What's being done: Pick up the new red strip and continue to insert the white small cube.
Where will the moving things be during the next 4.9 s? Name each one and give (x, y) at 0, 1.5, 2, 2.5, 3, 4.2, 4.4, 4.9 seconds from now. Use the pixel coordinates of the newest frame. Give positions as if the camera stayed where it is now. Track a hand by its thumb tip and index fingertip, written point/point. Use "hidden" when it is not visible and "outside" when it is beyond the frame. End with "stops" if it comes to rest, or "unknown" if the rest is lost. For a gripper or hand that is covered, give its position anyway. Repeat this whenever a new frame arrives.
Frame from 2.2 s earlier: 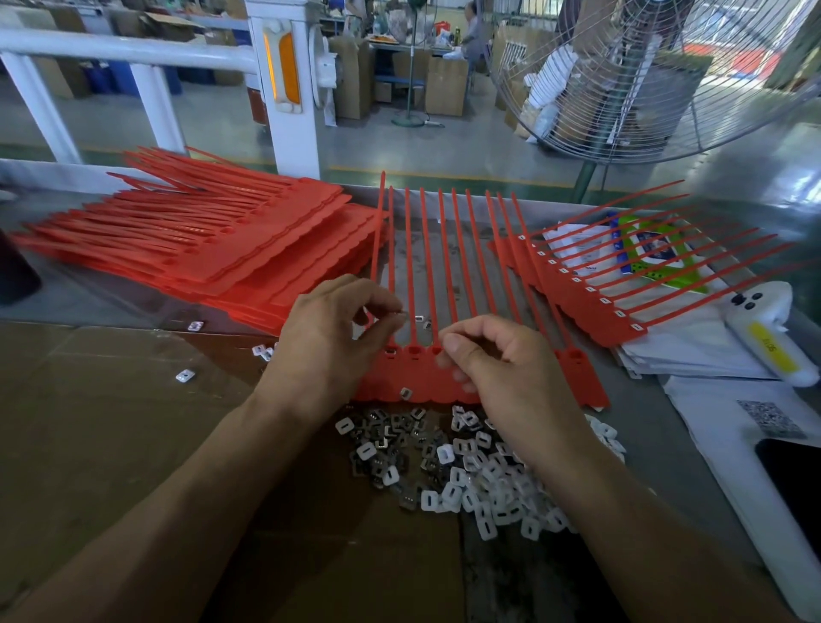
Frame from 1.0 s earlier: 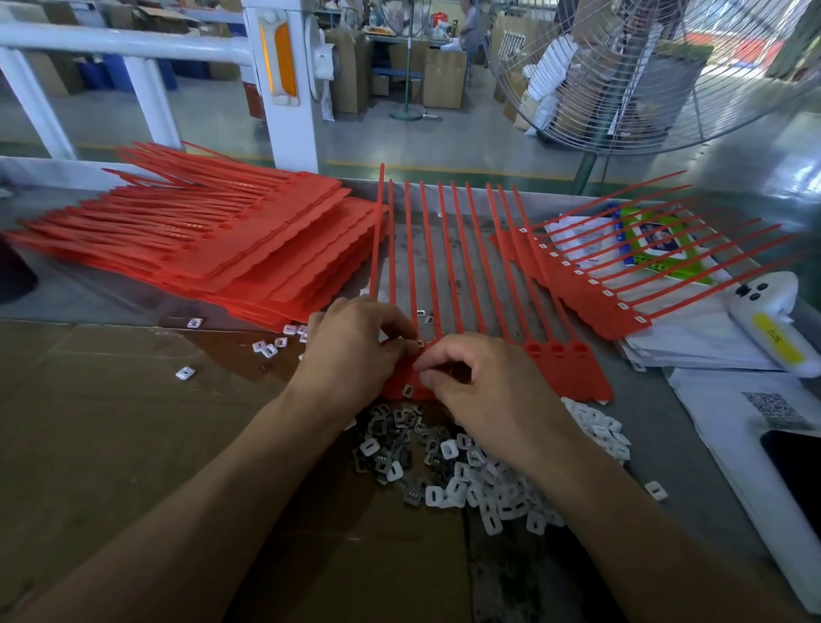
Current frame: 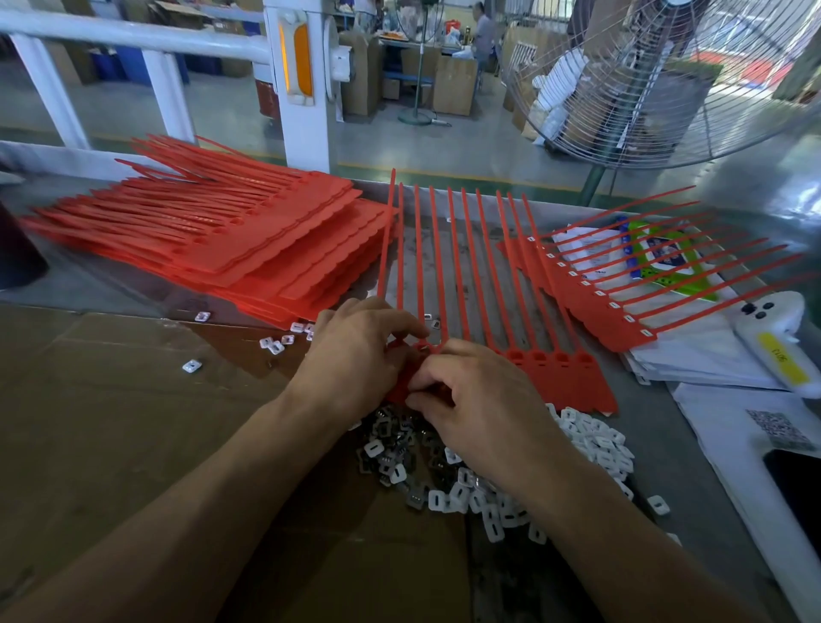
left hand: (414, 340)/(430, 324) (404, 359)/(420, 345) (412, 365)/(423, 343) (415, 366)/(424, 345) (421, 371)/(429, 345) (408, 360)/(410, 327) (407, 365)/(395, 322) (407, 361)/(393, 323)
right hand: (403, 395)/(403, 386) (457, 339)/(448, 336) (443, 339)/(431, 336) (451, 337)/(439, 333) (469, 346)/(448, 343) (401, 426)/(400, 410) (399, 427)/(399, 413) (414, 406)/(412, 402)

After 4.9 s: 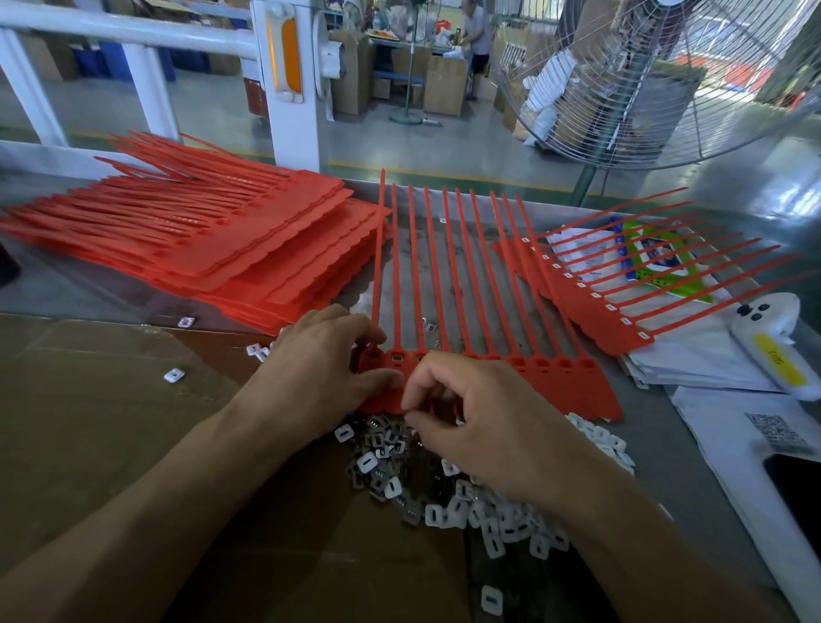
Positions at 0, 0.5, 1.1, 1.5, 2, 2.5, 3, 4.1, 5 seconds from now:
small metal insert: (405, 412) (429, 364) (455, 346) (485, 334) (474, 355) (470, 357) (472, 358) hidden (472, 360)
small metal insert: hidden hidden hidden hidden hidden hidden hidden (409, 427) (501, 335)
right hand: (409, 417)/(408, 413) (437, 364)/(414, 354) (458, 346)/(445, 331) (490, 328)/(484, 336) (480, 337)/(475, 352) (473, 342)/(475, 349) (483, 346)/(470, 354) (412, 427)/(414, 430) (506, 332)/(499, 335)

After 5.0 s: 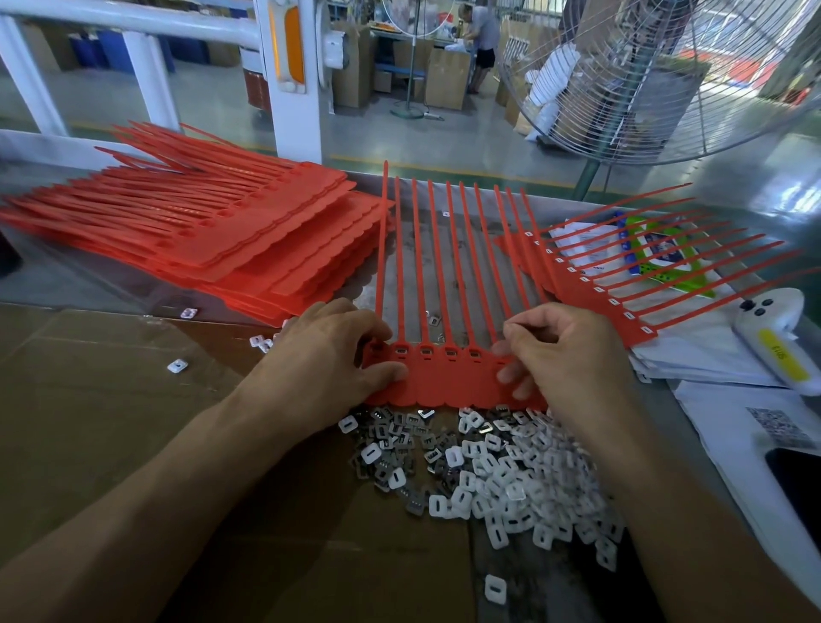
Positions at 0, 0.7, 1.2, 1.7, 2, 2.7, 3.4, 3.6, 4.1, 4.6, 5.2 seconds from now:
small metal insert: (505, 328) (496, 350) stops
small metal insert: hidden hidden hidden hidden hidden hidden hidden (402, 422) (399, 414) (415, 394) (415, 394)
right hand: (510, 325)/(503, 328) (501, 340)/(498, 352) (502, 341)/(500, 346) (506, 339)/(503, 344) (503, 340)/(502, 342) (512, 342)/(502, 352) (401, 430)/(391, 410) (390, 438)/(377, 413) (404, 408)/(398, 411) (416, 400)/(405, 388) (415, 404)/(404, 386)

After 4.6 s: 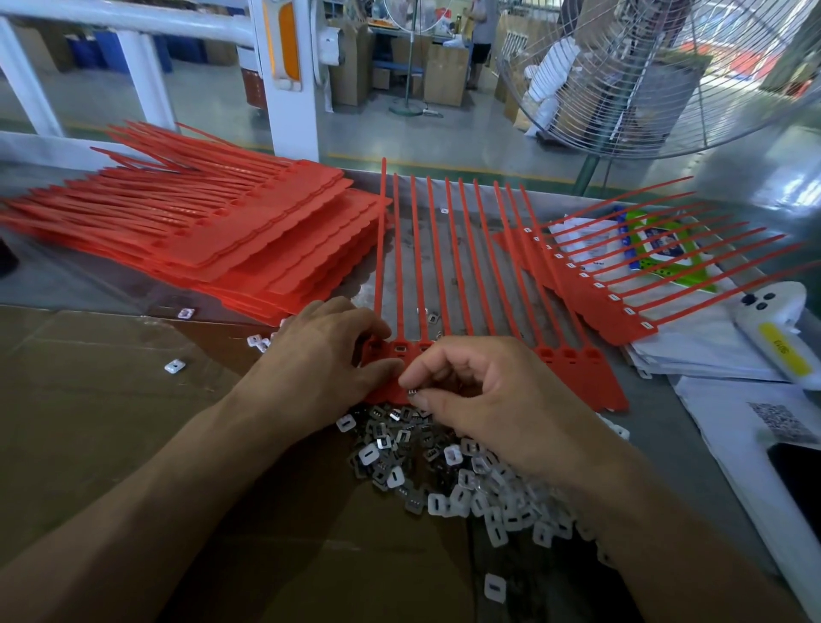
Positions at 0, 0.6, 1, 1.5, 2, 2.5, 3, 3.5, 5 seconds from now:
small metal insert: (413, 393) (413, 393) (411, 400) (528, 342) (520, 350) (520, 349) (521, 349) hidden hidden
left hand: (403, 360)/(393, 323) (404, 357)/(393, 323) (406, 360)/(394, 324) (406, 359)/(394, 323) (407, 361)/(394, 324) (406, 360)/(395, 325) (407, 360)/(395, 323) (404, 360)/(393, 324) (431, 360)/(431, 357)
right hand: (415, 398)/(404, 387) (414, 402)/(402, 385) (413, 404)/(403, 388) (528, 346)/(526, 339) (518, 353)/(513, 345) (525, 346)/(516, 335) (524, 338)/(521, 337) (429, 404)/(423, 394) (431, 362)/(433, 364)

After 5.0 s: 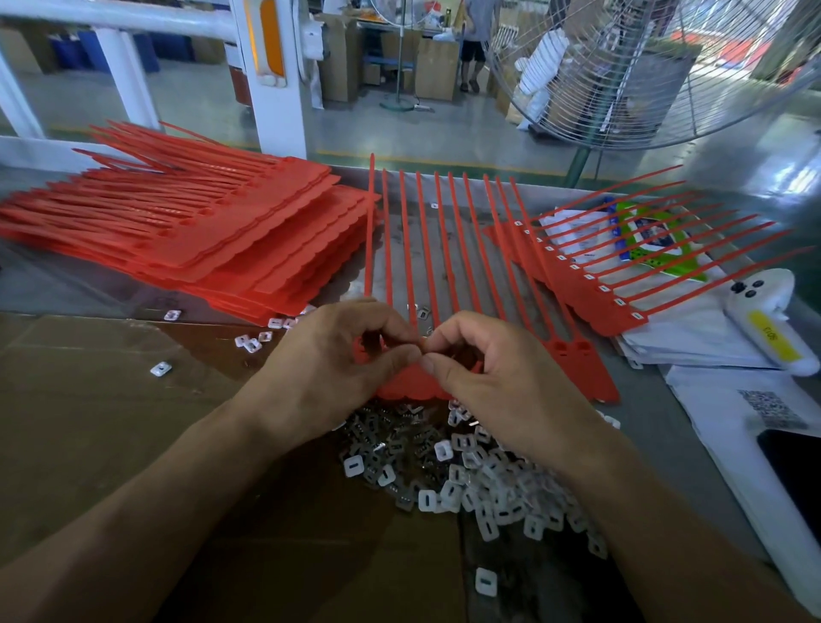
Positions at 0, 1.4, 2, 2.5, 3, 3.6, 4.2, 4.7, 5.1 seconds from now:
small metal insert: (422, 348) (519, 309) (535, 339) (533, 341) (537, 343) stops
small metal insert: hidden hidden hidden hidden hidden hidden (400, 415) (398, 396) (427, 341)
left hand: (418, 355)/(419, 352) (426, 371)/(423, 375) (401, 365)/(390, 327) (399, 363)/(389, 326) (398, 364)/(388, 327) (400, 362)/(388, 324) (400, 361)/(390, 326) (400, 361)/(388, 328) (415, 350)/(417, 337)
right hand: (419, 357)/(420, 360) (519, 314)/(516, 306) (535, 337)/(532, 334) (535, 335)/(527, 332) (544, 328)/(535, 328) (415, 409)/(409, 399) (396, 418)/(396, 408) (402, 399)/(405, 403) (435, 341)/(430, 348)

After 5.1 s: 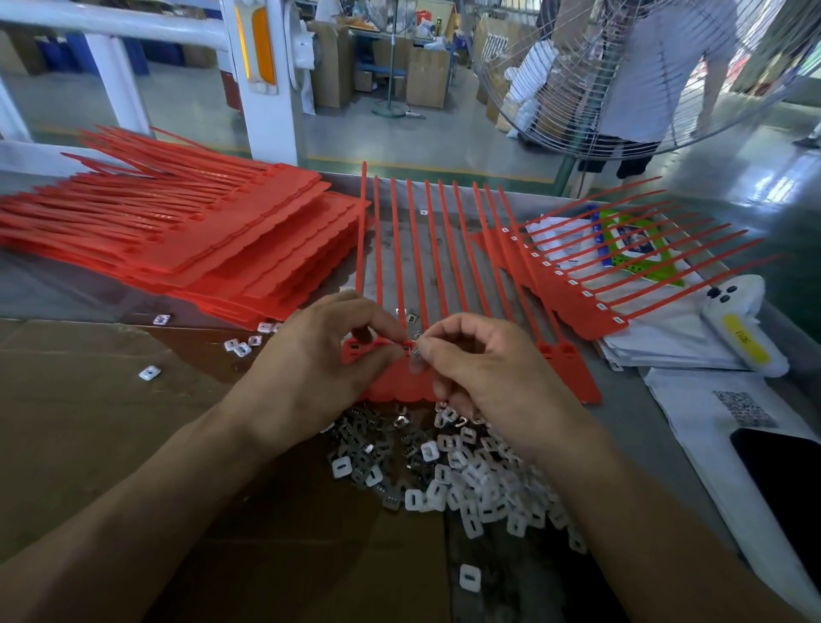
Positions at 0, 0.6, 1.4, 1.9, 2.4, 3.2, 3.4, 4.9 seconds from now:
small metal insert: (413, 344) (409, 341) (407, 340) (492, 303) (549, 337) (543, 342) (544, 342) hidden
left hand: (401, 352)/(404, 340) (411, 350)/(404, 356) (407, 340)/(406, 356) (398, 346)/(392, 338) (409, 400)/(399, 334) (407, 394)/(397, 336) (406, 395)/(396, 334) (396, 377)/(393, 332)
right hand: (421, 344)/(416, 351) (415, 339)/(409, 346) (416, 350)/(404, 325) (492, 308)/(490, 297) (547, 339)/(551, 332) (549, 335)/(540, 334) (548, 335)/(544, 335) (393, 421)/(388, 410)

